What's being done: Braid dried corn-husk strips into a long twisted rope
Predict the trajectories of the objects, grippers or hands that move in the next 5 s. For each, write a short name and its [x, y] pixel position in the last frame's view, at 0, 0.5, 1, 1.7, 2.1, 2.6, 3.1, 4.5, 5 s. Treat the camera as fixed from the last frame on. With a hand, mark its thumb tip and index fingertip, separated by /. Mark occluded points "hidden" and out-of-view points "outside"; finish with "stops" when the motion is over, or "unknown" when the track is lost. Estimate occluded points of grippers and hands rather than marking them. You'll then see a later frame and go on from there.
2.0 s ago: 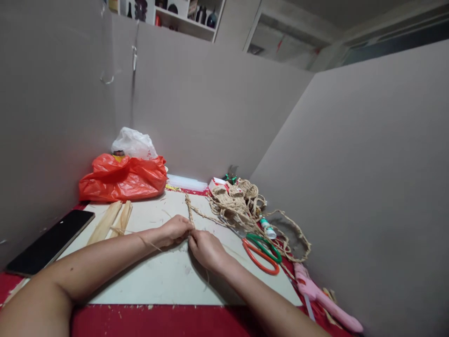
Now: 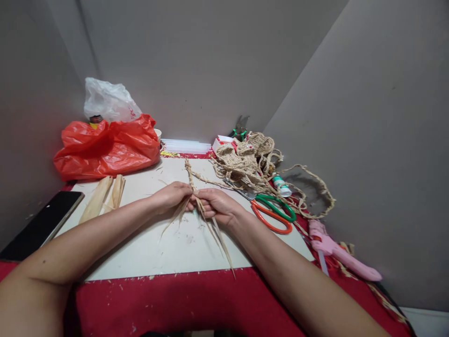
left hand: [193, 190]/[193, 196] [197, 197]/[194, 205] [196, 198]/[191, 203] [202, 194]/[197, 199] [198, 198]/[194, 206] [199, 226]/[195, 230] [197, 197]/[196, 206] [199, 199]/[196, 206] [201, 199]/[198, 207]
right hand: [193, 195]/[197, 200] [198, 198]/[200, 206] [200, 198]/[200, 209] [200, 184]/[204, 198] [195, 193]/[208, 202] [194, 199]/[195, 204] [195, 199]/[199, 206] [196, 229]/[203, 239] [184, 182]/[192, 194]

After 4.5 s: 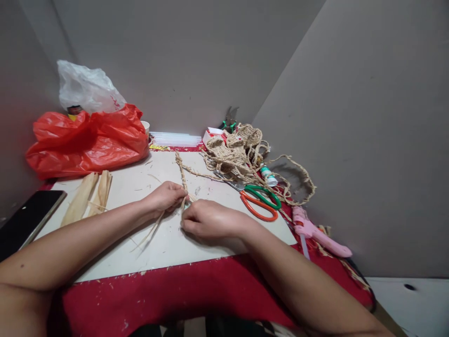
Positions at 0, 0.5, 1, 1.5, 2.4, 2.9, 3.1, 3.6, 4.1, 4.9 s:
braided corn-husk rope: [184, 181] [179, 174] [181, 183] [183, 190] [183, 176] [184, 177] [183, 176] [184, 175] [182, 176] [180, 177]
thin corn-husk strip: [97, 205] [97, 205] [87, 215] [111, 185] [201, 208] [203, 232] [203, 232] [175, 227] [172, 227] [190, 239]
right hand: [186, 223]/[193, 233] [172, 176]/[181, 188] [93, 211]/[100, 203] [112, 176]/[116, 172] [191, 188]/[190, 198] [190, 195]/[187, 202] [188, 193]/[186, 203] [193, 185]/[194, 192] [184, 190]/[193, 198] [185, 199]/[194, 203]

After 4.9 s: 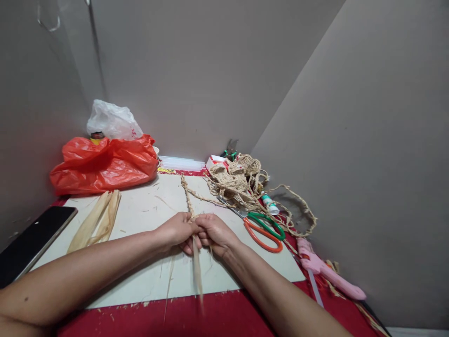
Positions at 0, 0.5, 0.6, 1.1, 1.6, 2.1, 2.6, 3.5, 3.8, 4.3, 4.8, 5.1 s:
thin corn-husk strip: [197, 267] [204, 268] [209, 266] hidden hidden hidden hidden hidden hidden hidden hidden hidden
left hand: [201, 231]/[203, 232] [194, 219]/[192, 225] [193, 218]/[190, 224] [195, 221]/[192, 226] [196, 220]/[189, 226] [200, 218]/[198, 224] [194, 223]/[190, 230] [196, 218]/[195, 225] [196, 222]/[196, 230] [197, 221]/[196, 228] [199, 224]/[196, 228] [202, 220]/[196, 224]
right hand: [192, 224]/[201, 228] [194, 219]/[199, 224] [194, 220]/[201, 225] [198, 222]/[200, 231] [195, 225]/[196, 238] [204, 208]/[206, 218] [193, 216]/[202, 227] [197, 223]/[200, 227] [198, 223]/[200, 231] [207, 223]/[209, 233] [200, 242]/[206, 255] [204, 214]/[204, 226]

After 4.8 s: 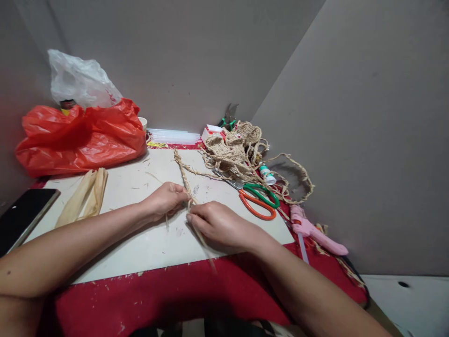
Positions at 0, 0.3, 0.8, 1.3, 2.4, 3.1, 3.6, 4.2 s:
left hand: [191, 198]/[187, 203] [194, 194]/[187, 199] [189, 200]/[185, 209] [183, 220]/[188, 218] [193, 198]/[188, 205] [190, 200]/[185, 208] [195, 199]/[192, 205] [194, 203]/[190, 211]
right hand: [191, 216]/[198, 228] [195, 189]/[196, 200] [188, 194]/[196, 204] [187, 199]/[195, 206] [189, 202]/[190, 209] [191, 206]/[189, 218] [194, 216]/[208, 231] [190, 197]/[202, 208]

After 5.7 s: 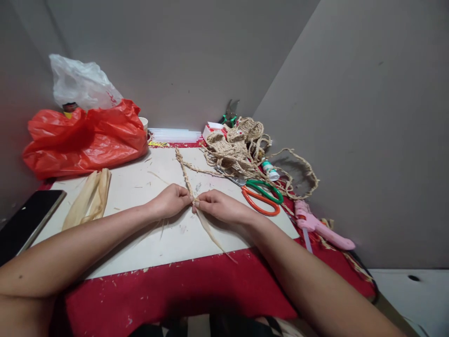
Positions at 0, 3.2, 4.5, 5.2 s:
wide dried corn husk: [100, 193] [116, 184] [198, 241] [198, 245]
right hand: [194, 205]/[196, 214] [106, 163]/[108, 160] [187, 220]/[195, 214] [193, 214]/[193, 220]

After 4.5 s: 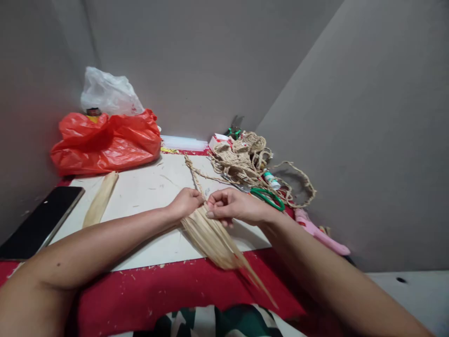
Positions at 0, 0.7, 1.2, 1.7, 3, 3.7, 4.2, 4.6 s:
wide dried corn husk: [214, 239] [206, 245] [207, 250] [218, 238] [116, 189] stops
narrow corn-husk strip: hidden hidden hidden [243, 226] [216, 199] [221, 224] [216, 225] [209, 229]
right hand: [207, 217]/[212, 214] [208, 214]/[208, 220] [206, 216]/[212, 225] [246, 180]/[243, 188] [176, 158]/[175, 168] [211, 197]/[214, 201] [212, 197]/[210, 202] [210, 198]/[212, 205]

